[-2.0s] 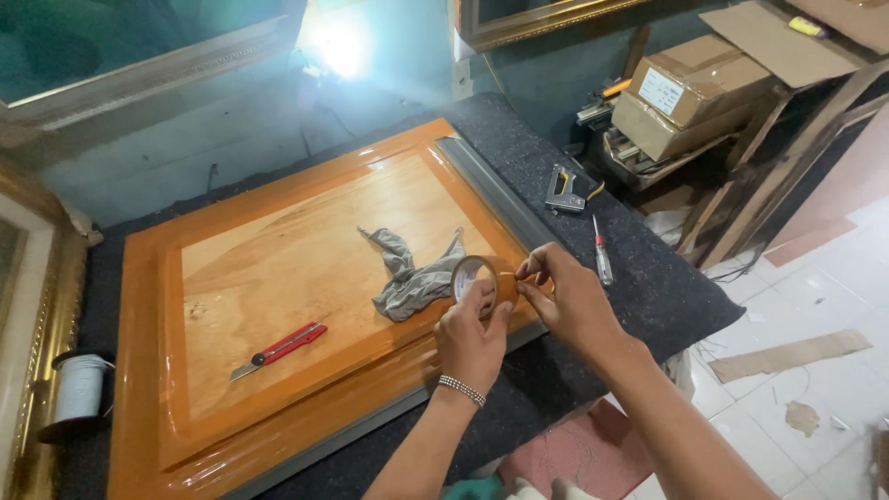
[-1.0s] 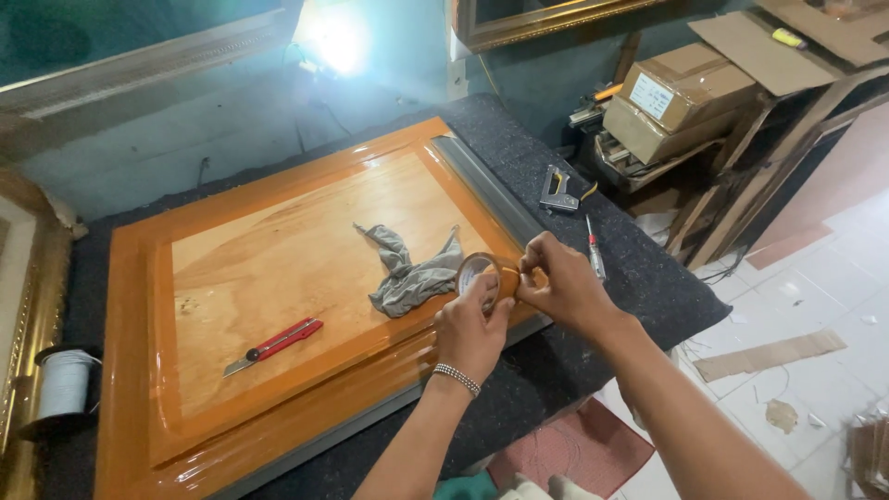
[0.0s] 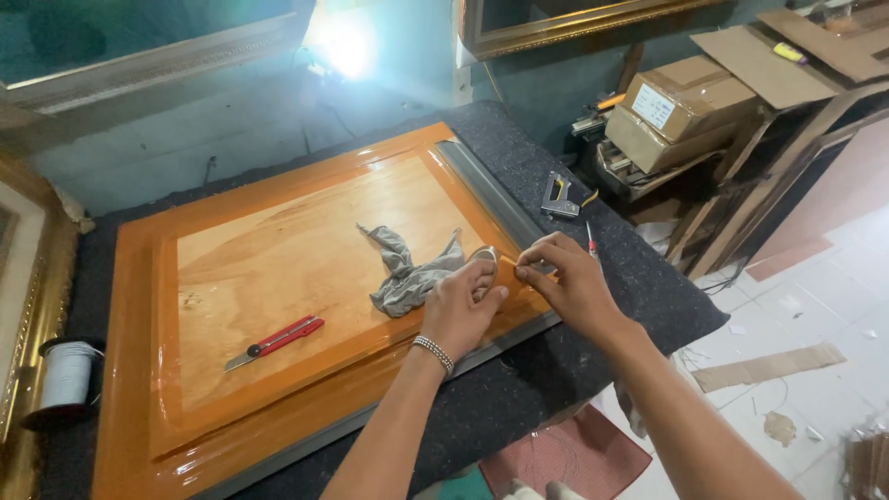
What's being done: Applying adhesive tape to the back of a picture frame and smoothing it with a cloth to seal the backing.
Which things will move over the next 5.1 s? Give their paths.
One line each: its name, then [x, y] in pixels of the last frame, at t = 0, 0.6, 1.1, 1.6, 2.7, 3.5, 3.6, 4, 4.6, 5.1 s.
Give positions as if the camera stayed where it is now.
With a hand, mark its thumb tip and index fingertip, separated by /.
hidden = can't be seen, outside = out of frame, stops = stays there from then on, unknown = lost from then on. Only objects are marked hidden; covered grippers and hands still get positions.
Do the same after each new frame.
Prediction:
roll of brown adhesive tape: [493, 272] [494, 271] [490, 271] [484, 266] [488, 264] [491, 266] [493, 268] [498, 269] [499, 274] [514, 279]
left hand: [506, 294]/[499, 277] [507, 295]/[500, 280] [498, 295]/[493, 277] [502, 286]/[498, 267] [507, 286]/[505, 267] [504, 286]/[503, 270] [502, 287]/[501, 274] [507, 276]/[505, 267] [506, 275]/[495, 267] [527, 276]/[514, 272]
right hand: [516, 271]/[517, 263] [516, 275]/[513, 262] [515, 262]/[510, 250] [505, 273]/[508, 268] [511, 275]/[523, 264] [514, 263]/[516, 261] [515, 271]/[516, 267] [523, 272]/[519, 263] [526, 254]/[532, 236] [525, 271]/[528, 267]

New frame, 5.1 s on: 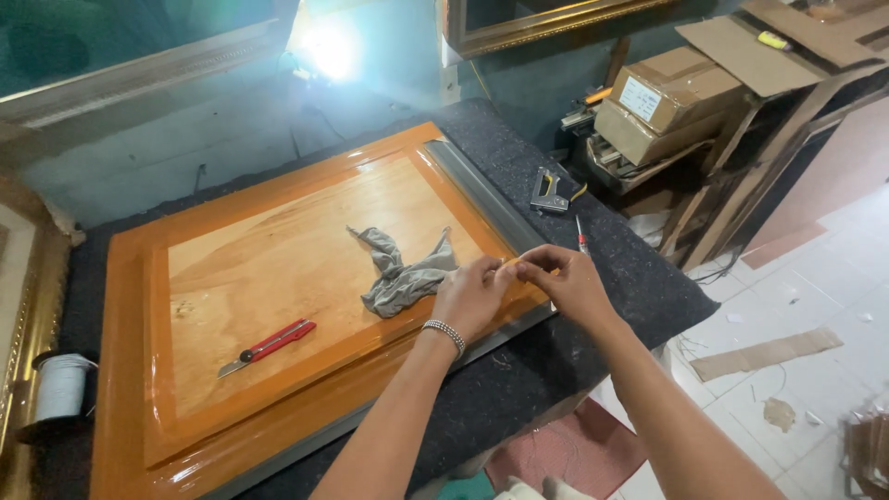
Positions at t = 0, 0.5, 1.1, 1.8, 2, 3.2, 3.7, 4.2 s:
roll of brown adhesive tape: [501, 274] [491, 311] [501, 315] [505, 314] [505, 314] hidden hidden hidden
left hand: [514, 270]/[502, 267] [514, 333]/[490, 301] [522, 325]/[498, 310] [523, 326]/[498, 309] [521, 325]/[497, 310] [518, 322]/[496, 306] [514, 323]/[497, 309] [509, 322]/[497, 304]
right hand: [512, 265]/[515, 261] [596, 261]/[601, 262] [583, 281]/[599, 258] [582, 281]/[605, 259] [582, 280]/[612, 266] [569, 297]/[583, 270] [549, 314]/[556, 282] [526, 336]/[523, 299]

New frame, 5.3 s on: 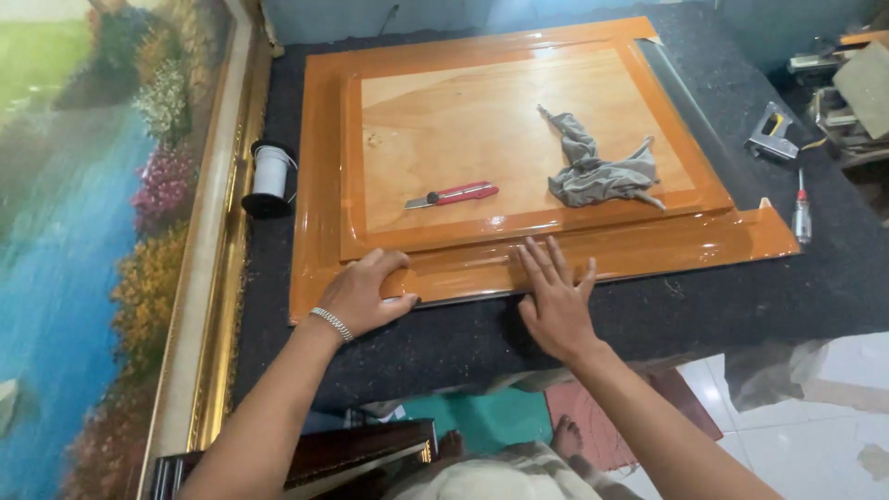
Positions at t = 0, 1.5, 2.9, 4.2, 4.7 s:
roll of brown adhesive tape: [394, 287] [355, 298] [238, 318] [217, 331] [231, 321]
left hand: [412, 300]/[409, 265] [347, 304]/[373, 262] [236, 294]/[241, 300] [257, 306]/[268, 294] [271, 300]/[269, 296]
right hand: [529, 302]/[519, 249] [451, 331]/[444, 277] [440, 325]/[435, 276] [416, 335]/[410, 285] [330, 356]/[304, 309]

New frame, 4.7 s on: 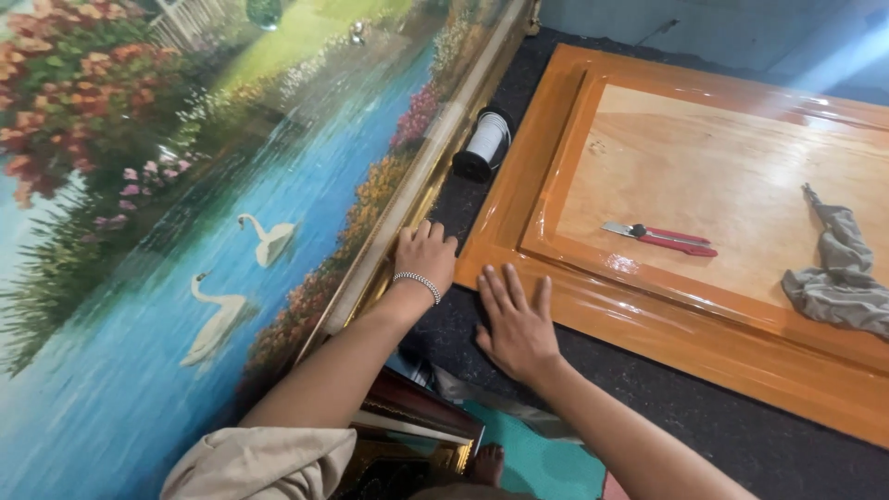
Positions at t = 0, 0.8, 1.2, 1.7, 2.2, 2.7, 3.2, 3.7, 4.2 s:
roll of brown adhesive tape: [417, 257] [441, 254] [431, 257] [431, 257] [438, 252] [439, 252] [435, 269] [561, 239] [713, 250]
red utility knife: [664, 240] [664, 240] [664, 240] [521, 277] [444, 303] [446, 299] [496, 269] [672, 212] [672, 212]
grey cloth rag: [840, 282] [840, 282] [840, 282] [840, 282] [840, 282] [840, 282] [840, 282] [840, 282] outside
left hand: [451, 254]/[449, 249] [443, 242]/[445, 218] [568, 336]/[559, 291] [462, 297]/[455, 274] [434, 250]/[443, 232] [435, 251]/[442, 233] [425, 278]/[424, 264] [583, 259]/[568, 257] [712, 284]/[724, 273]
right hand: [481, 331]/[478, 277] [507, 340]/[491, 293] [652, 294]/[671, 220] [513, 271]/[514, 286] [444, 285]/[437, 300] [448, 283]/[439, 300] [486, 280]/[487, 280] [771, 263]/[800, 238] [882, 463]/outside

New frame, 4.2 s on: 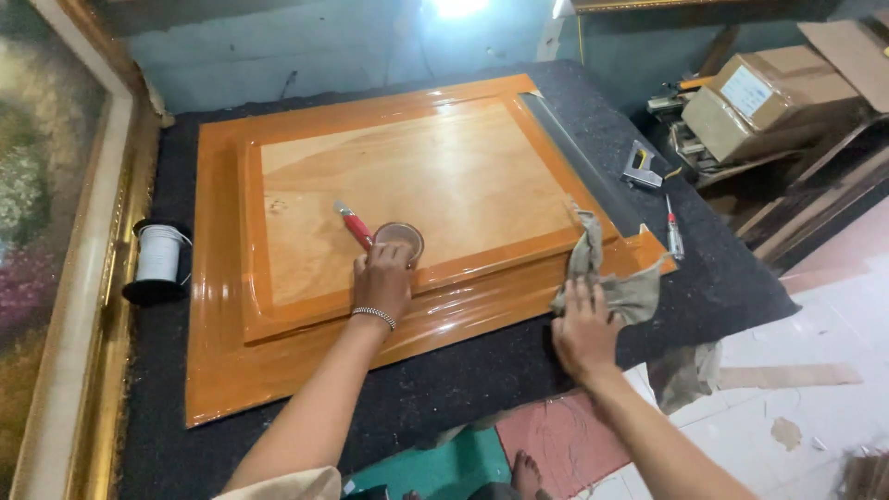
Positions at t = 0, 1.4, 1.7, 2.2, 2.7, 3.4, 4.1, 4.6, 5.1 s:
grey cloth rag: [610, 282] [712, 237] [591, 269] [396, 321] [250, 368] [337, 347] [434, 320] [291, 349] [627, 279]
left hand: [409, 273]/[410, 261] [610, 298]/[597, 269] [564, 262]/[565, 256] [218, 416]/[164, 418] [196, 433]/[198, 419] [236, 399]/[213, 385] [271, 392]/[221, 373] [203, 413]/[186, 390] [446, 288]/[436, 246]
right hand: [564, 323]/[569, 284] [655, 260]/[666, 237] [557, 333]/[547, 312] [380, 383]/[350, 364] [258, 422]/[220, 411] [346, 402]/[310, 377] [416, 376]/[381, 352] [244, 414]/[224, 385] [583, 280]/[583, 269]

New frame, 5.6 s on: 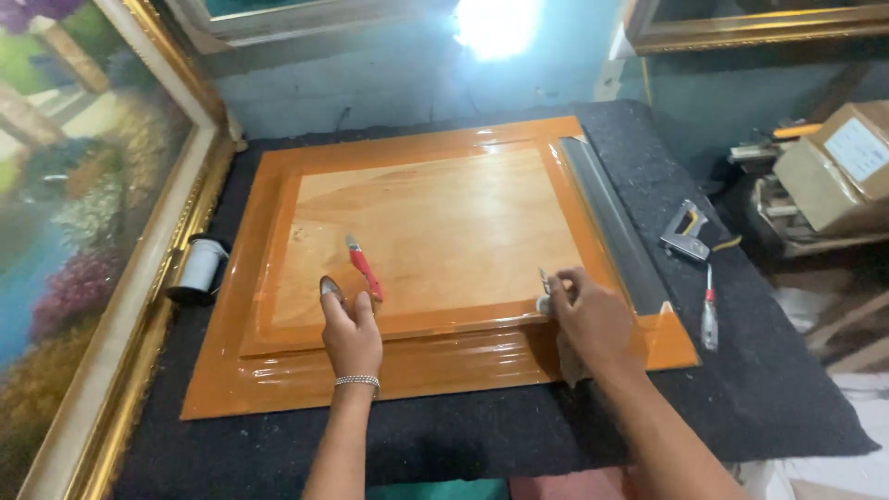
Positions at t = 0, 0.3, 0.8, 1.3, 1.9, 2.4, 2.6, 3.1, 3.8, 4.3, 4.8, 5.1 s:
roll of brown adhesive tape: [335, 296] [296, 302] [301, 279] [442, 235] [607, 296] [748, 416] [815, 418] [885, 379] [865, 305] [774, 267] [680, 281] [647, 328]
red utility knife: [364, 268] [364, 268] [375, 256] [436, 259] [554, 343] [657, 431] [704, 430] [763, 378] [649, 377] [659, 384] stops
grey cloth rag: [565, 329] [491, 191] [436, 252] [515, 258] [548, 252] stops
left hand: [362, 292]/[344, 291] [310, 304]/[300, 308] [323, 263]/[296, 271] [453, 244]/[450, 238] [630, 330]/[629, 310] [823, 481]/[804, 442] outside/[888, 451] outside [734, 360]/[714, 363] [808, 261]/[761, 261] [715, 274]/[689, 283] [726, 289]/[707, 307]
right hand: [553, 281]/[561, 281] [439, 217]/[443, 212] [364, 270]/[380, 271] [531, 263]/[527, 248] [657, 280]/[608, 271] [842, 439]/[803, 396] outside/[877, 402] outside outside/[883, 242] [829, 172]/[797, 166] [675, 149]/[656, 154] [580, 242]/[564, 246]

